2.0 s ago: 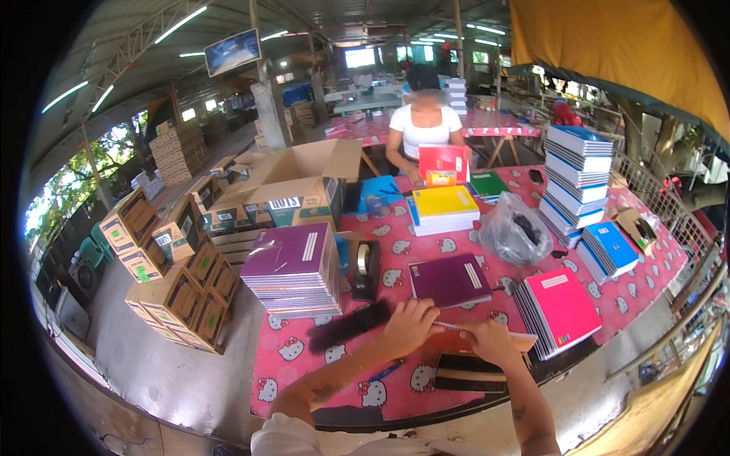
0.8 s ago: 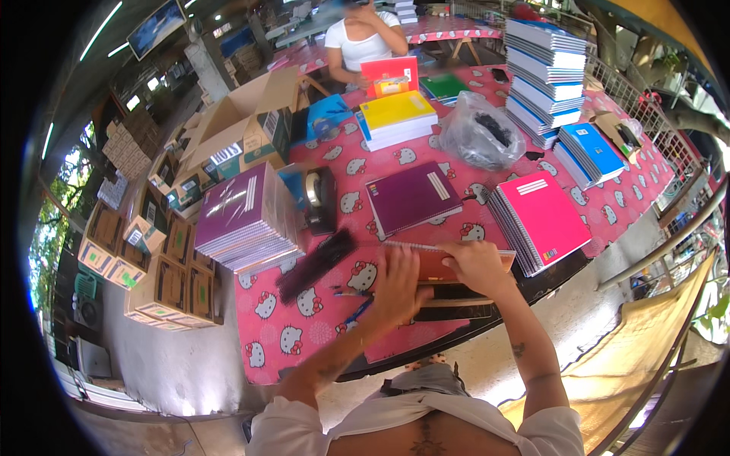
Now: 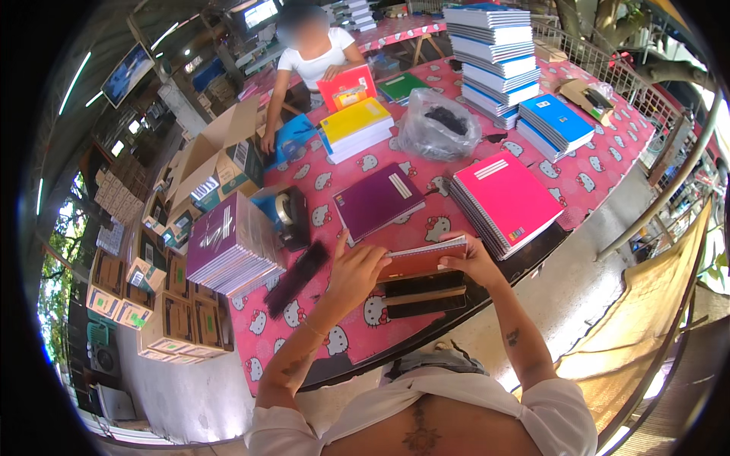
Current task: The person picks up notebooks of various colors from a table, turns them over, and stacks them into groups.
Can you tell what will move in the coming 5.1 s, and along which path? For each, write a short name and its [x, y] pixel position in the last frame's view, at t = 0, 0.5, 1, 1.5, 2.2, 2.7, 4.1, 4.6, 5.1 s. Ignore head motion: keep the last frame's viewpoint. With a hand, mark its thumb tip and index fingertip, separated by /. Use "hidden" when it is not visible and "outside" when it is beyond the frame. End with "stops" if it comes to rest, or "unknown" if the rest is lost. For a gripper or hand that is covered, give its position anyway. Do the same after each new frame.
brown spiral notebook: [420, 261] [410, 263] [401, 263] [380, 266] [389, 261] [390, 286] [418, 269] [430, 259] [505, 184]
blue-handled pliers: [328, 310] [328, 310] [328, 310] [328, 310] [328, 310] [328, 310] [345, 286] [325, 313] [325, 313]
left hand: [387, 264]/[383, 250] [399, 260]/[377, 231] [405, 270]/[382, 237] [417, 284]/[403, 249] [451, 297]/[439, 256] [390, 307]/[375, 285] [348, 292]/[351, 290] [393, 255]/[386, 241] [475, 190]/[460, 167]
right hand: [444, 264]/[442, 232] [434, 268]/[424, 253] [429, 264]/[423, 251] [421, 267]/[413, 253] [428, 266]/[422, 251] [434, 317]/[436, 300] [370, 269]/[370, 261] [550, 196]/[556, 184] [542, 212]/[545, 197]

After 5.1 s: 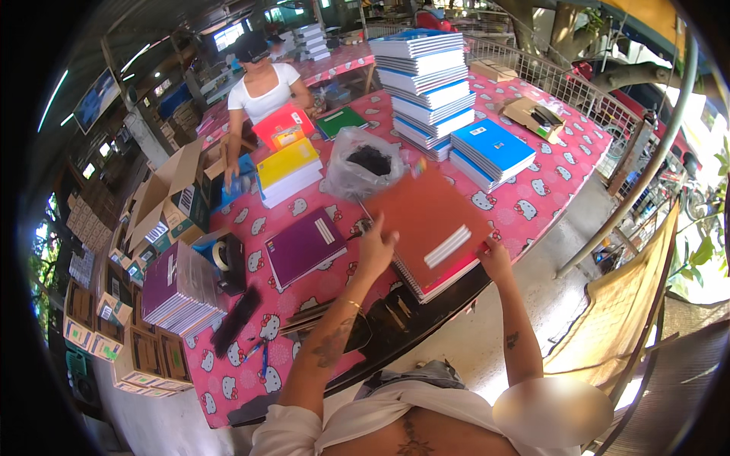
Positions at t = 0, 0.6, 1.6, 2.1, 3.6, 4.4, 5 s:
brown spiral notebook: [428, 226] [426, 241] stops
orange notebook: hidden hidden [311, 265] [305, 260] [274, 244] [325, 306] [335, 312]
purple notebook: [306, 246] [307, 242] hidden hidden hidden [300, 266] [300, 266]
left hand: [394, 234]/[380, 212] [322, 261]/[319, 245] [295, 232]/[294, 219] [323, 282]/[322, 278] [250, 270]/[249, 251] [294, 321]/[289, 306] [255, 316]/[245, 306]
right hand: [476, 249]/[480, 233] [511, 253]/[509, 244] [361, 321]/[364, 307] [351, 321]/[352, 304] [335, 265]/[331, 243] [358, 314]/[371, 291] [366, 319]/[373, 300]

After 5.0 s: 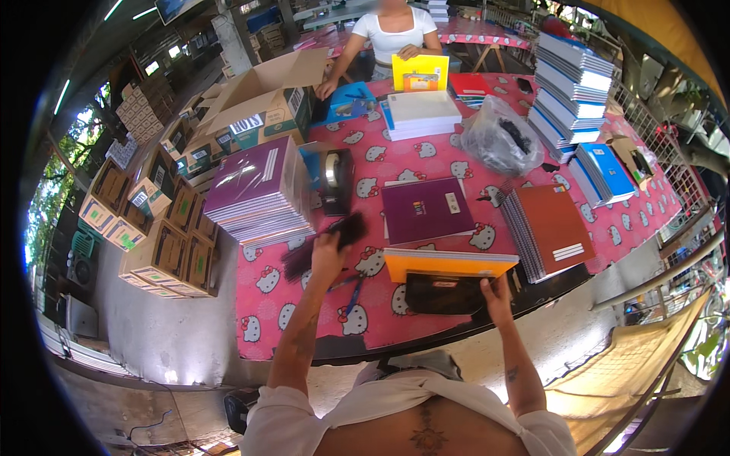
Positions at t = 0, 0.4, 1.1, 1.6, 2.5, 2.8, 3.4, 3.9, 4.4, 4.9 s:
black spiral binding coil: hidden hidden [350, 254] [363, 247] [374, 248] [376, 247] [376, 245] [374, 233] stops
left hand: [347, 246]/[338, 232] [341, 244]/[337, 239] [377, 254]/[377, 244] [379, 249]/[377, 242] [383, 250]/[378, 244] [387, 250]/[386, 241] [388, 248]/[384, 240] [384, 222]/[385, 227] [383, 228]/[383, 220] [383, 240]/[379, 233]
right hand: [482, 282]/[490, 265] [401, 263]/[399, 245] [399, 245]/[402, 242] [398, 248]/[400, 244] [403, 251]/[398, 243] [402, 250]/[398, 244] [401, 251]/[395, 245] [403, 231]/[397, 226] [401, 236]/[397, 228] [402, 244]/[398, 234]

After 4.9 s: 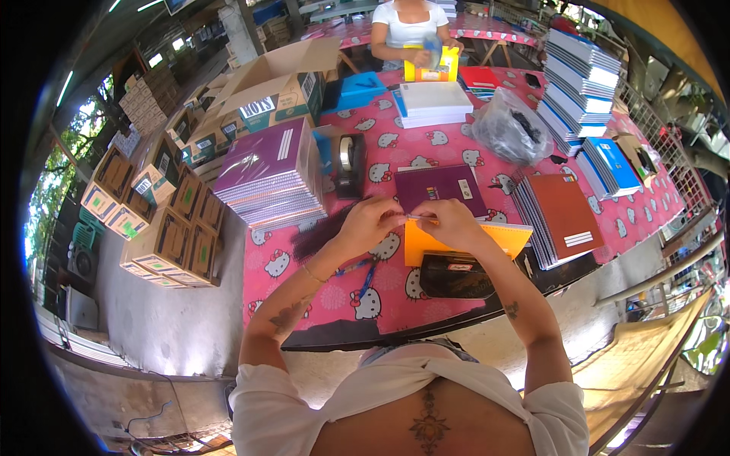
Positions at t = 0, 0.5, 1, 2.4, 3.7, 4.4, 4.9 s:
black spiral binding coil: [394, 218] [395, 221] [396, 223] [416, 224] [454, 223] [465, 223] [470, 230]
left hand: [403, 219]/[399, 212] [405, 228]/[405, 218] [406, 224]/[403, 216] [408, 228]/[412, 218] [438, 253]/[419, 218] [454, 248]/[434, 212] [444, 234]/[437, 221]
right hand: [421, 223]/[416, 214] [421, 223]/[418, 216] [422, 225]/[422, 217] [439, 235]/[435, 224] [468, 233]/[464, 225] [473, 236]/[470, 226] [489, 249]/[481, 239]

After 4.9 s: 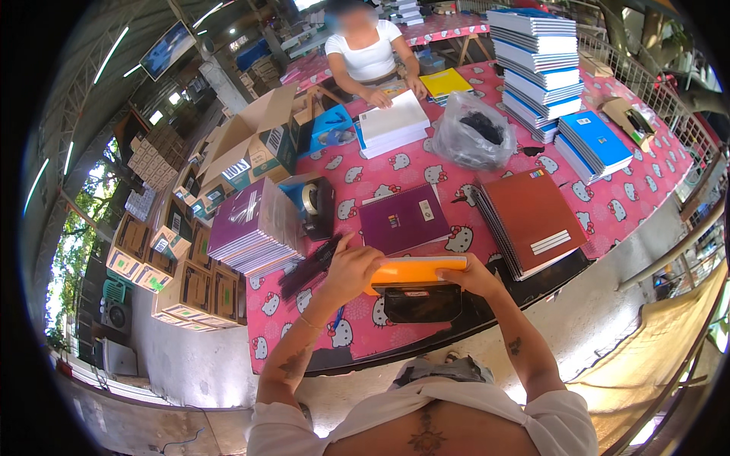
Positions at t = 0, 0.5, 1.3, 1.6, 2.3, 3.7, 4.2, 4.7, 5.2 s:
orange notebook: [415, 272] [410, 269] [403, 267] [400, 266] [404, 273] [423, 300] [456, 284] [527, 205] [540, 220]
blue-handled pliers: [338, 319] [338, 319] [338, 319] [338, 319] [338, 319] [368, 285] hidden hidden hidden
black spiral binding coil: [415, 259] [409, 255] [404, 253] [403, 250] [409, 260] [429, 282] [462, 265] [557, 182] [568, 201]
left hand: [386, 267]/[379, 256] [409, 268]/[385, 234] [434, 270]/[414, 229] [446, 282]/[432, 239] [404, 298]/[392, 271] [359, 300]/[364, 285] [421, 279]/[426, 266] [540, 172]/[550, 152] [541, 215]/[541, 184]
right hand: [438, 274]/[432, 264] [440, 273]/[433, 261] [438, 274]/[432, 263] [437, 274]/[434, 264] [437, 291]/[442, 283] [378, 284]/[381, 271] outside/[483, 444] [659, 232]/[665, 217] [573, 250]/[595, 231]

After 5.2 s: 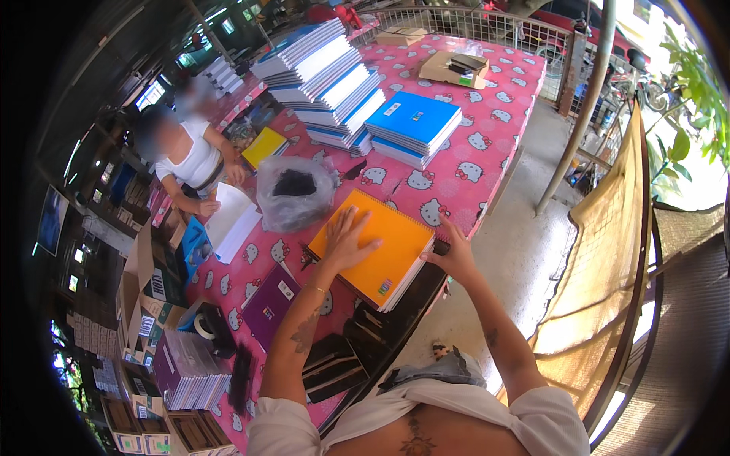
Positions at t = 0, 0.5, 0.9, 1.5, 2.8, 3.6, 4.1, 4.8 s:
purple notebook: [271, 306] [271, 306] [289, 314] [261, 350] [278, 383] [265, 329] [288, 336] [260, 320]
black spiral binding coil: [395, 209] [342, 274] stops
left hand: [374, 239]/[361, 209] [285, 228]/[284, 224] [279, 308]/[270, 291] [239, 352]/[232, 340] [258, 393]/[240, 373] [265, 350]/[262, 348] [281, 350]/[276, 345] [256, 348]/[260, 345]
right hand: [420, 257]/[438, 220] [389, 284]/[388, 263] [337, 377]/[320, 357] [333, 333]/[328, 315] [333, 350]/[329, 337] [302, 308]/[298, 297] [314, 311]/[308, 298] [309, 305]/[302, 289]

